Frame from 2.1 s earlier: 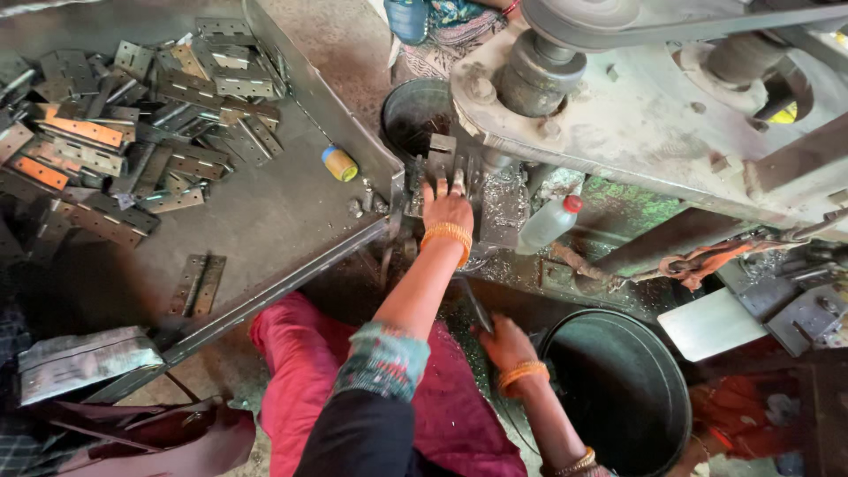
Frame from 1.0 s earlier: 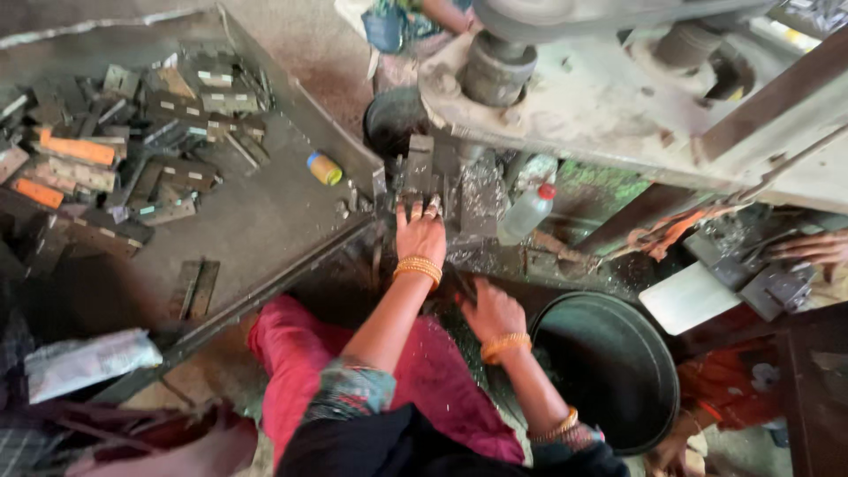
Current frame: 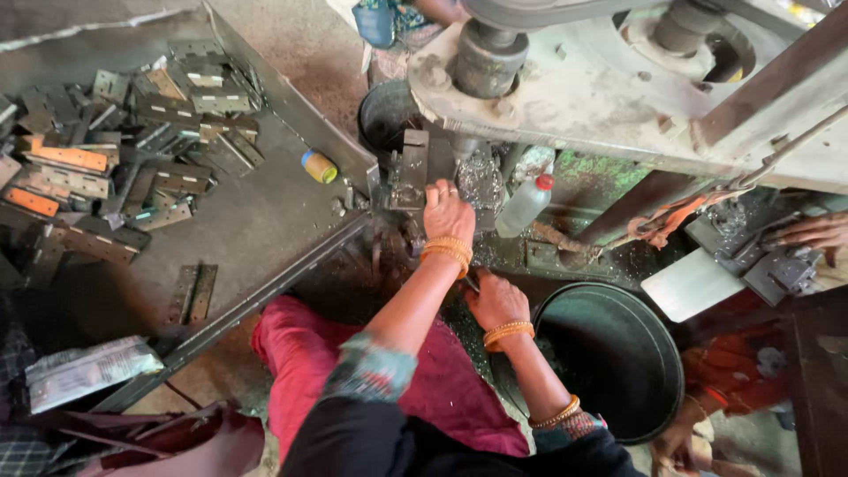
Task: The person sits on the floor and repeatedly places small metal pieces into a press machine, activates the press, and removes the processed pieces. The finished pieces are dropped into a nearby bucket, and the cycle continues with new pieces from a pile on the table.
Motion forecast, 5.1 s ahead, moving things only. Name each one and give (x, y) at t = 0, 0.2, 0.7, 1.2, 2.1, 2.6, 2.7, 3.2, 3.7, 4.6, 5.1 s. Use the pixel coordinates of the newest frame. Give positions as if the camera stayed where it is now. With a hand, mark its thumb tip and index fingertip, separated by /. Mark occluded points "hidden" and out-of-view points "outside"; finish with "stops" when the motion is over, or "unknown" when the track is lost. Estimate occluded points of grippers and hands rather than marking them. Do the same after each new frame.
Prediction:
metal press lever handle: (470, 282) (463, 283) (465, 299) (461, 296) (465, 287) (468, 290) (466, 275) (475, 277) (476, 279) (468, 280) (460, 281)
steel hinge: hidden hidden hidden hidden hidden hidden hidden hidden (221, 171) (270, 202) (259, 205)
steel hinge: (449, 188) (431, 197) (436, 185) (431, 190) (432, 165) hidden hidden hidden hidden hidden hidden
left hand: (457, 209)/(452, 204) (448, 225)/(437, 206) (443, 216)/(439, 211) (436, 218)/(436, 216) (437, 198)/(435, 189) (372, 211)/(369, 203) (288, 230)/(283, 226) (222, 193)/(217, 185) (234, 189)/(235, 185) (273, 211)/(269, 216) (425, 206)/(426, 184)
right hand: (465, 292)/(476, 281) (463, 295)/(476, 282) (466, 313)/(480, 309) (466, 312)/(472, 311) (464, 317)/(480, 319) (463, 304)/(476, 287) (465, 293)/(481, 275) (478, 283)/(494, 269) (484, 299)/(500, 282) (465, 288)/(483, 281) (462, 300)/(479, 283)

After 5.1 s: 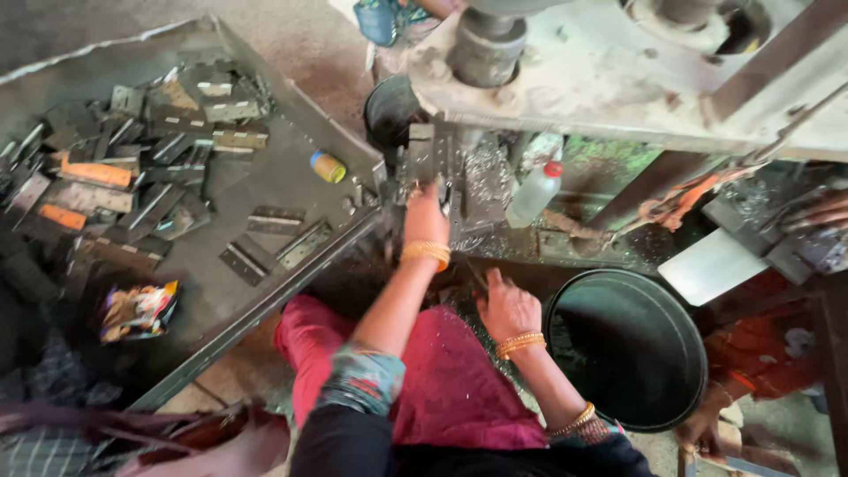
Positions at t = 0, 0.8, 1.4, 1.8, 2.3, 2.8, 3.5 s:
metal press lever handle: (476, 277) (469, 286) (470, 273) (476, 265) (482, 242) (490, 217) (513, 243)
left hand: (437, 205)/(437, 184) (456, 204)/(452, 190) (440, 194)/(444, 176) (449, 188)/(452, 172) (471, 197)/(452, 190) (499, 192)/(484, 177) (429, 276)/(411, 255)
right hand: (477, 297)/(494, 279) (490, 309)/(492, 304) (473, 306)/(485, 303) (482, 301)/(493, 300) (466, 275)/(481, 268) (468, 250)/(467, 238) (829, 371)/outside

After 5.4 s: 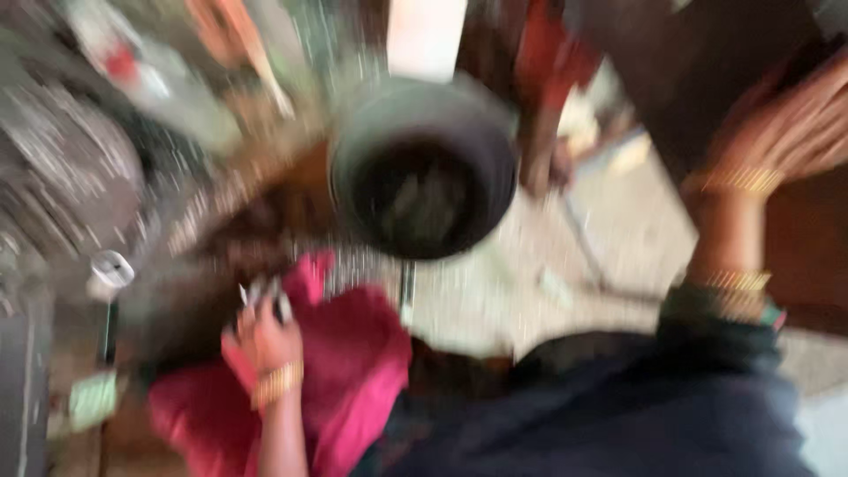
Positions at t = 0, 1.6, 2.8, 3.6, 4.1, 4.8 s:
metal press lever handle: (110, 273) (110, 273) (175, 319) (220, 306) (258, 288) (267, 289)
left hand: (281, 299)/(269, 280) (330, 311)/(321, 292) (109, 284)/(111, 280) (110, 269)/(108, 257) (127, 277)/(132, 265) (104, 255)/(116, 241)

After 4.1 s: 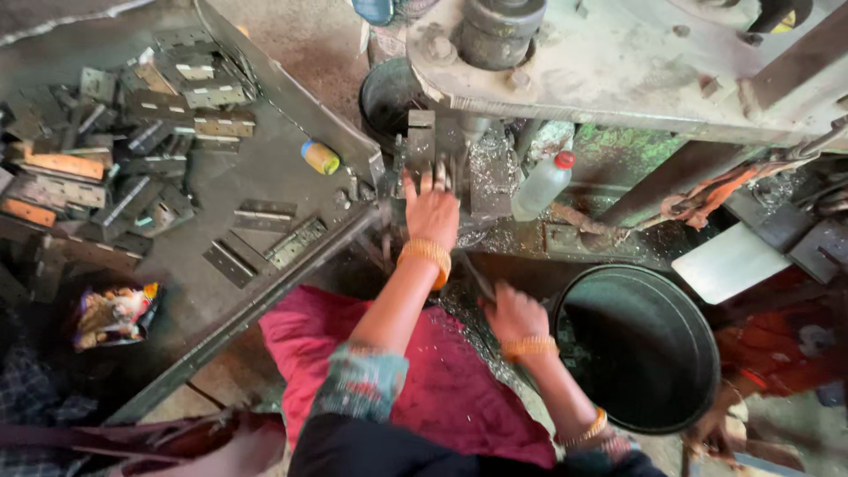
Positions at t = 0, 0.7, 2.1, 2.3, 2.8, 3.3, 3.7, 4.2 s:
metal press lever handle: (478, 281) (477, 286) (477, 265) (477, 272) (473, 285) (483, 271) (482, 272) (473, 264)
steel hinge: (295, 242) (295, 242) (425, 177) (437, 195) (431, 175) hidden hidden hidden
left hand: (443, 208)/(442, 203) (442, 186)/(443, 183) (438, 189)/(433, 179) (452, 232)/(448, 233) (445, 199)/(438, 185) (444, 191)/(443, 187) (441, 178)/(443, 159) (460, 208)/(436, 191)
right hand: (481, 306)/(499, 303) (481, 306)/(498, 303) (480, 281)/(493, 267) (476, 287)/(493, 270) (477, 303)/(492, 300) (478, 301)/(497, 302) (475, 302)/(494, 300) (480, 286)/(494, 275)

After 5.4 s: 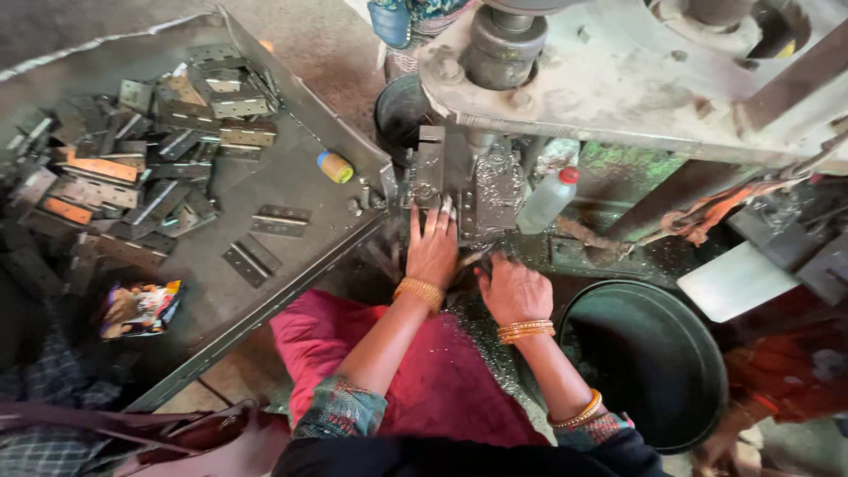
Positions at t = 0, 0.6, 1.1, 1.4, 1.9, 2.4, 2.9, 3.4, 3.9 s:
metal press lever handle: (477, 260) (477, 261) (480, 297) (483, 288) (480, 302) (482, 304) (486, 262) (479, 271) (476, 269)
dark steel hinge: (252, 260) (252, 260) (252, 260) (252, 260) (252, 260) (252, 260) (237, 239) (270, 270) (420, 189)
left hand: (444, 228)/(443, 209) (466, 221)/(451, 212) (459, 207)/(455, 201) (455, 213)/(452, 212) (453, 192)/(450, 180) (459, 182)/(452, 169) (260, 248)/(248, 241) (260, 248)/(234, 237) (419, 192)/(422, 180)
right hand: (477, 271)/(496, 267) (480, 274)/(498, 267) (491, 321)/(505, 313) (487, 319)/(505, 314) (486, 318)/(503, 315) (486, 325)/(501, 323) (491, 276)/(509, 265) (486, 279)/(501, 271) (484, 280)/(498, 271)

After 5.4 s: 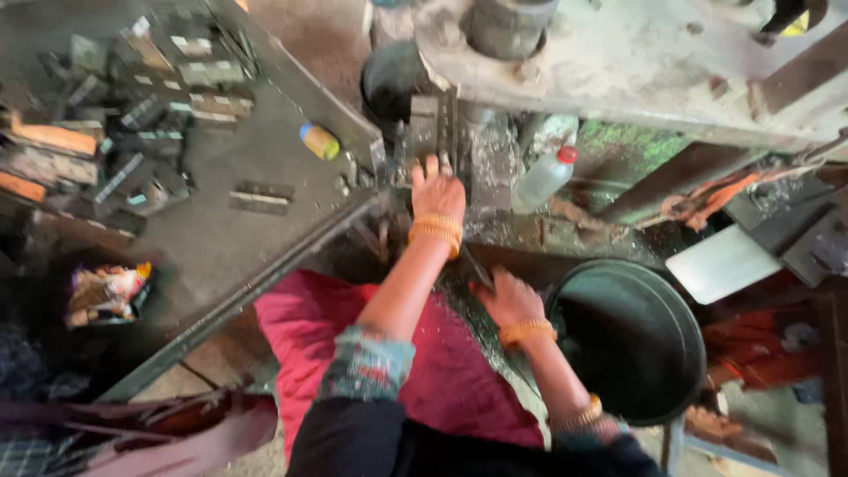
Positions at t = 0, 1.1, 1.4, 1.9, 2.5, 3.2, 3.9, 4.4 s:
dark steel hinge: (443, 164) (437, 198) (435, 208) (440, 166) (441, 164) hidden hidden hidden
left hand: (448, 195)/(445, 196) (448, 165)/(446, 159) (437, 226)/(440, 209) (454, 208)/(451, 210) (446, 194)/(447, 184) (444, 180)/(445, 170) (450, 175)/(449, 168) (358, 197)/(365, 182)
right hand: (474, 300)/(493, 300) (474, 307)/(489, 297) (481, 268)/(499, 253) (481, 271)/(495, 256) (475, 290)/(495, 275) (477, 299)/(492, 293) (483, 303)/(497, 300) (484, 273)/(510, 251)

